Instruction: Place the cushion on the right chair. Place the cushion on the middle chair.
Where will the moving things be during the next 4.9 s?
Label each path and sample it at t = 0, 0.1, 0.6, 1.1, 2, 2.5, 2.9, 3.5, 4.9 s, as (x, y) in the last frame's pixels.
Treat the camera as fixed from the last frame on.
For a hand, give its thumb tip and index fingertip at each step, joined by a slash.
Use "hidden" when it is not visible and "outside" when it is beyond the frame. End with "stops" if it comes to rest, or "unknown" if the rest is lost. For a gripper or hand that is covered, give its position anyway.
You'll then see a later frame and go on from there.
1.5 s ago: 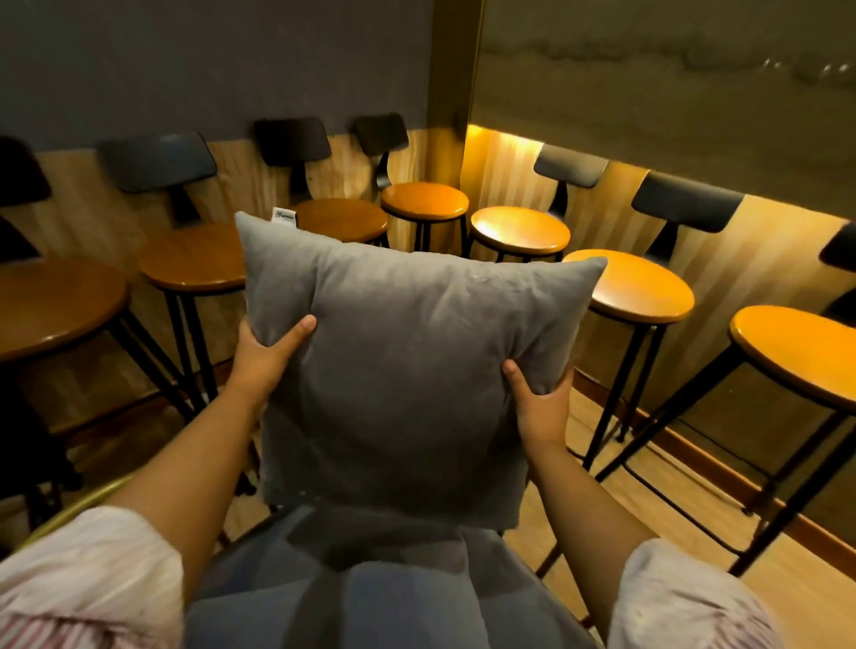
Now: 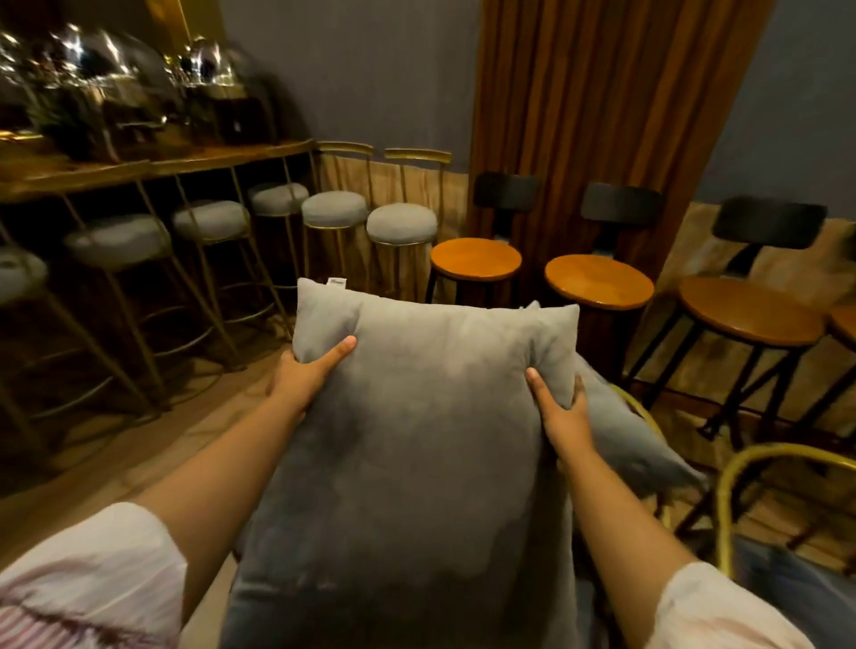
plump gray cushion: (417, 475) (401, 465) (388, 478) (391, 466) (493, 556) stops
blue-gray seat cushion: (809, 595) (809, 595) (809, 595) (809, 595) (809, 595) outside outside outside outside
left hand: (351, 334)/(303, 343) (343, 328)/(299, 336) (358, 396)/(316, 363) (374, 409)/(351, 380) outside outside/(826, 621) outside/(769, 643) outside outside
right hand: (530, 370)/(567, 363) (498, 364)/(535, 365) (421, 411)/(463, 392) (449, 432)/(473, 417) outside outside outside outside outside

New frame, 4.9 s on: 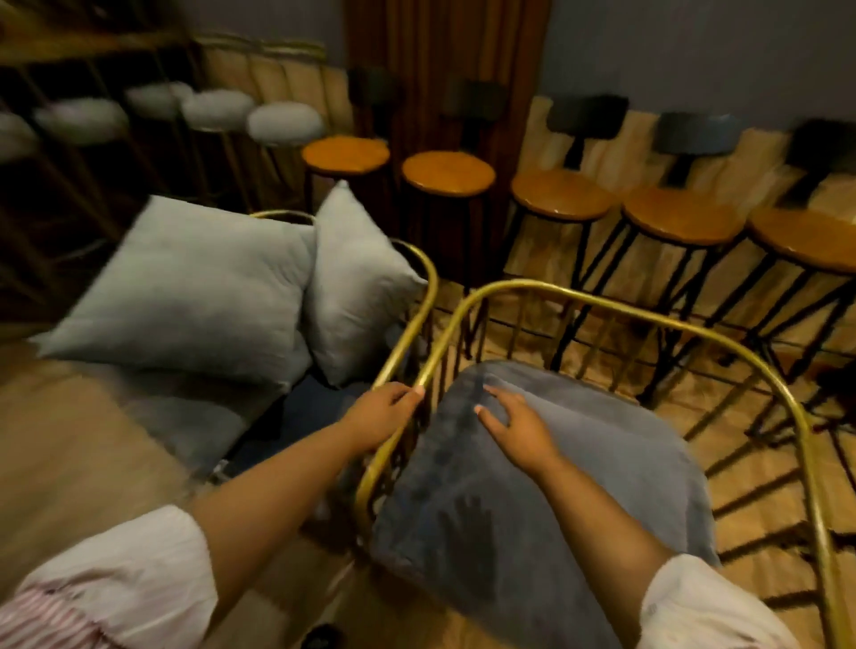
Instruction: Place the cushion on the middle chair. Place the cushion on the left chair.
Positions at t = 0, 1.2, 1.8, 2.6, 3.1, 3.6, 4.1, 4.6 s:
plump gray cushion: (201, 294) (184, 275) (184, 278) (357, 302) (567, 388) (634, 294) (626, 307) (615, 338)
left hand: (420, 389)/(412, 398) (147, 232)/(126, 233) (133, 237)/(121, 241) (280, 224)/(292, 228) (509, 303)/(485, 306) (593, 244)/(553, 246) (575, 297)/(530, 279) (568, 325)/(525, 304)
right hand: (478, 413)/(485, 394) (245, 253)/(296, 277) (257, 261)/(281, 274) (453, 289)/(483, 298) (695, 370)/(711, 374) (721, 287)/(749, 301) (677, 334)/(719, 333) (663, 368)/(703, 375)

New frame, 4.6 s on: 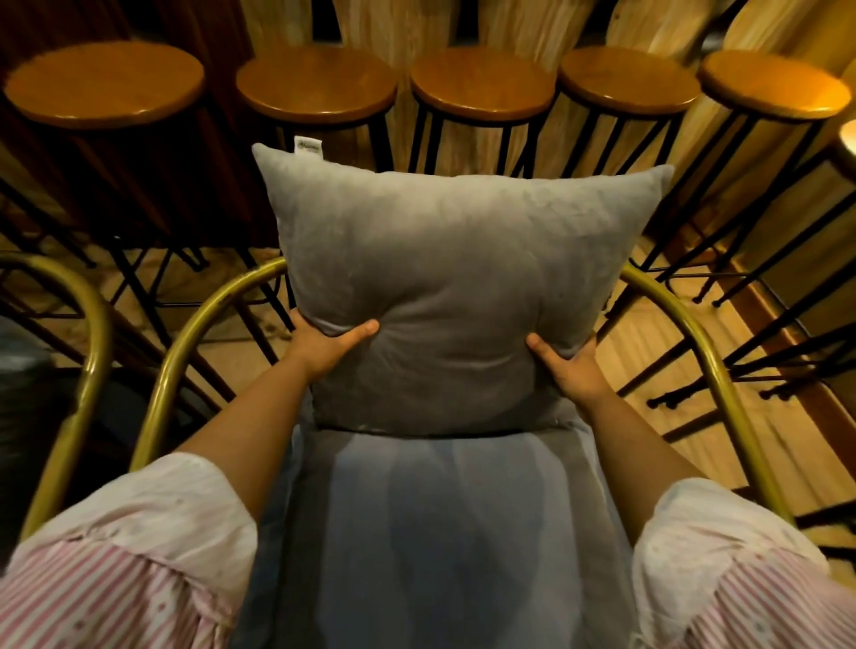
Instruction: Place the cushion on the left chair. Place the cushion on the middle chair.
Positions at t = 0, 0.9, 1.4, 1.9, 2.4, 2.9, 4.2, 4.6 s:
plump gray cushion: (452, 301) (445, 246) stops
plump gray cushion: (20, 401) (20, 401) (20, 401) (20, 401) (20, 401) (1, 369) outside outside
right hand: (529, 338)/(577, 320) outside unknown

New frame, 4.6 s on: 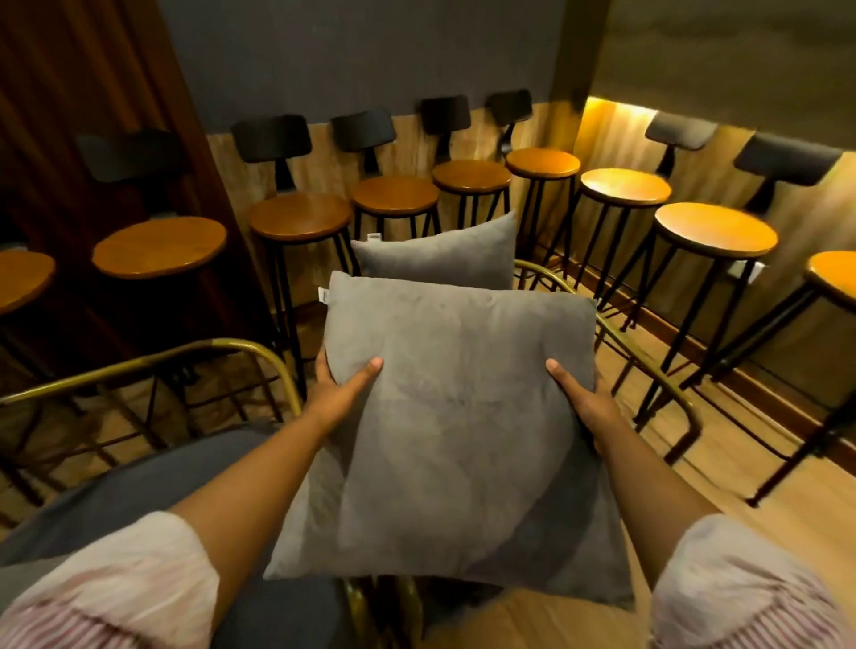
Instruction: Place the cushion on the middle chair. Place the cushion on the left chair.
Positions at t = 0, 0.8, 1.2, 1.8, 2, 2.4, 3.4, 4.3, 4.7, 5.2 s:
plump gray cushion: (455, 435) (506, 411) (510, 407) (474, 403) stops
flat gray seat cushion: (27, 578) (27, 578) (27, 578) (27, 578) (27, 578) outside outside (210, 637) (185, 644) (170, 596)
left hand: (378, 358)/(327, 344) (479, 372)/(425, 364) (484, 387)/(442, 374) (137, 586)/(80, 566) outside outside outside outside (102, 598)/(80, 580) (333, 414)/(321, 402)
right hand: (551, 360)/(585, 357) (537, 350)/(551, 329) (534, 350)/(549, 331) (250, 485)/(269, 451) (105, 580)/(151, 527) (53, 630)/(113, 589) (136, 573)/(200, 557) (207, 561)/(272, 532) (206, 534)/(244, 512) (410, 384)/(426, 367)

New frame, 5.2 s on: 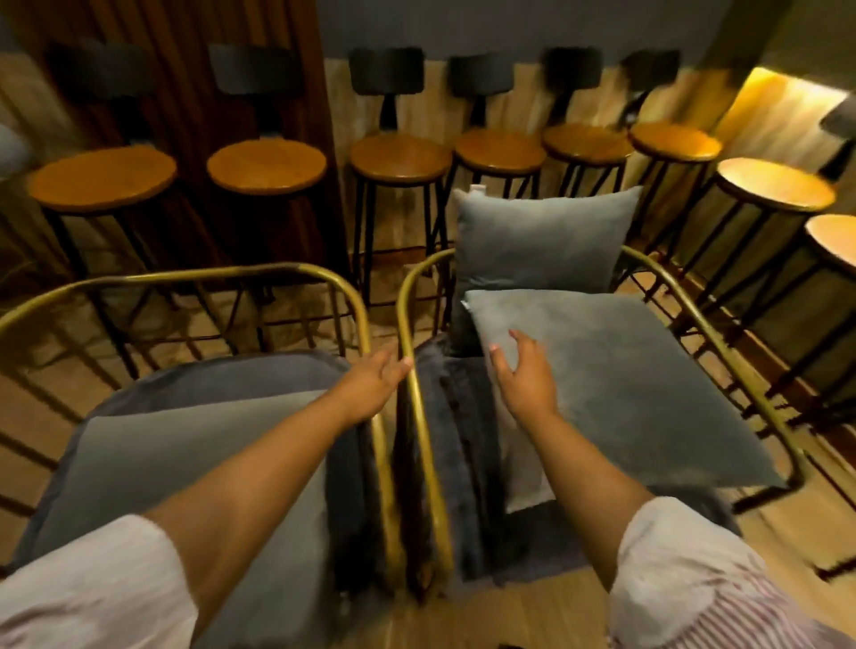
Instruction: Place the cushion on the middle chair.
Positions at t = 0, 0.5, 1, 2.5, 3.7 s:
plump gray cushion: (609, 395) (605, 387) (606, 394) (150, 248) (178, 306)
left hand: (411, 361)/(398, 346) (546, 336)/(502, 331) (542, 352)/(480, 353) (97, 273)/(53, 240) (124, 329)/(124, 330)
right hand: (493, 350)/(511, 336) (659, 325)/(672, 339) (671, 347)/(673, 360) (253, 261)/(311, 237) (272, 328)/(289, 318)

